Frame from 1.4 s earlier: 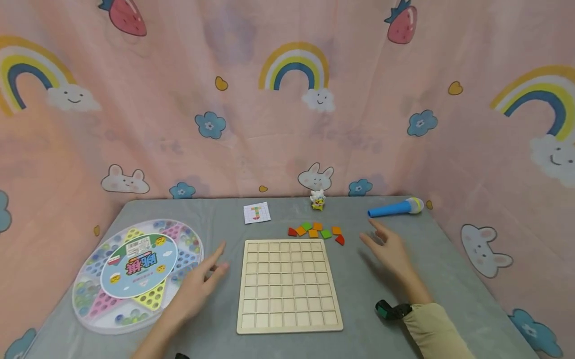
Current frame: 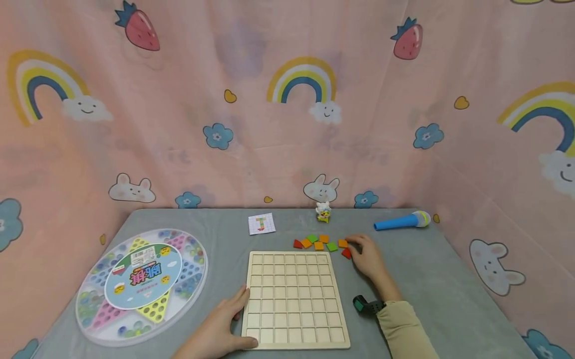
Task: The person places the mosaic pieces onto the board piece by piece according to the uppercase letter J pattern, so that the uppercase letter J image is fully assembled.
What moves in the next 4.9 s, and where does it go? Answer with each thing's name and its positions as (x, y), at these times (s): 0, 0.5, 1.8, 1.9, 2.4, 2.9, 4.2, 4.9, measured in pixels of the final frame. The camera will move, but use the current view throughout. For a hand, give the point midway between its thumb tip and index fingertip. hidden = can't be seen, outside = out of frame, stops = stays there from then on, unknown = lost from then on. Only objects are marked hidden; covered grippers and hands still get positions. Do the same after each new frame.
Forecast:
orange square tile: (342, 243) (340, 244) (330, 234) (323, 237) (290, 256) (280, 265) stops
right hand: (354, 241) (349, 243) (339, 234) (332, 237) (299, 255) (291, 265) (288, 266) (330, 235)

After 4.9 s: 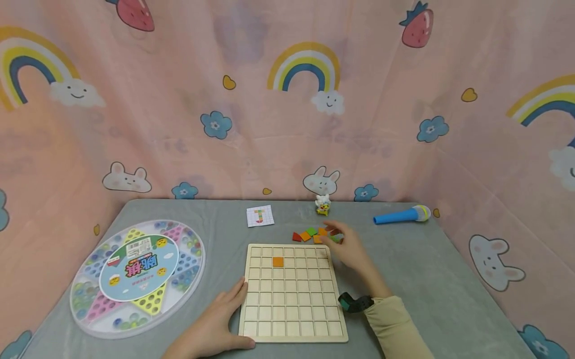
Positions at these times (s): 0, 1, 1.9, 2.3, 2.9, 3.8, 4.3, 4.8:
orange square tile: (323, 232) (323, 231) (324, 230) (325, 229) (309, 244) (304, 257) (302, 261) (302, 263)
right hand: (330, 229) (333, 230) (333, 232) (334, 229) (317, 244) (313, 257) stops

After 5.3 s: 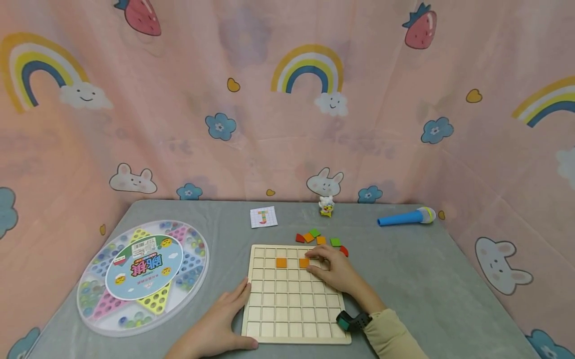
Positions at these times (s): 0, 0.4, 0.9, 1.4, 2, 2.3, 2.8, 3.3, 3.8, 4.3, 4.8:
green square tile: (336, 241) (336, 241) (336, 241) (336, 241) (336, 242) (335, 242) (334, 241) (323, 242) (298, 250) (293, 258) (293, 261)
right hand: (314, 260) (325, 248) (344, 240) (339, 233) (341, 239) (342, 240) (342, 239) (331, 242) (307, 251) (301, 259) (300, 261)

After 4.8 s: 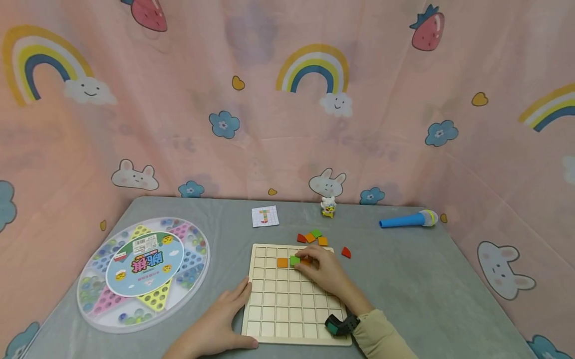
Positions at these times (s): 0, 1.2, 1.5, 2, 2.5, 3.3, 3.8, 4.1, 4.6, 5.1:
right hand: (302, 261) (301, 262) (302, 262) (302, 261) (327, 243) (333, 238) stops

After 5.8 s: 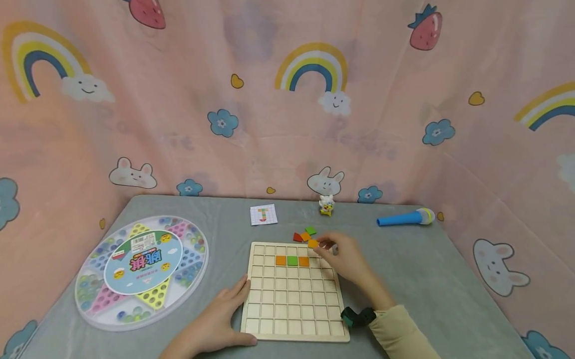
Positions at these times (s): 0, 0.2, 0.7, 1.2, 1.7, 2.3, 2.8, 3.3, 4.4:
orange square tile: (314, 243) (302, 253) (295, 266) (293, 271) stops
right hand: (322, 245) (312, 254) (303, 266) stops

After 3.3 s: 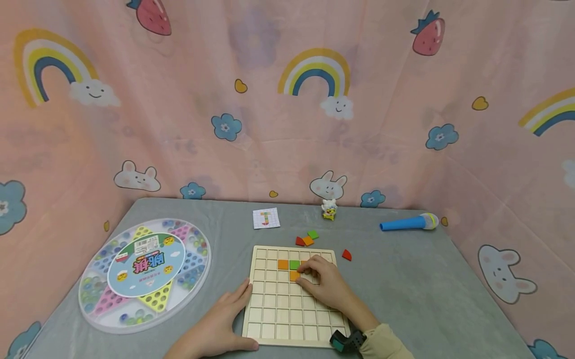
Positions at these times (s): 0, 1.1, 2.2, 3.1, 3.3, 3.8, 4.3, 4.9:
right hand: (304, 275) (304, 274) (322, 240) (321, 231) (320, 232) (318, 236) (321, 235) (322, 239)

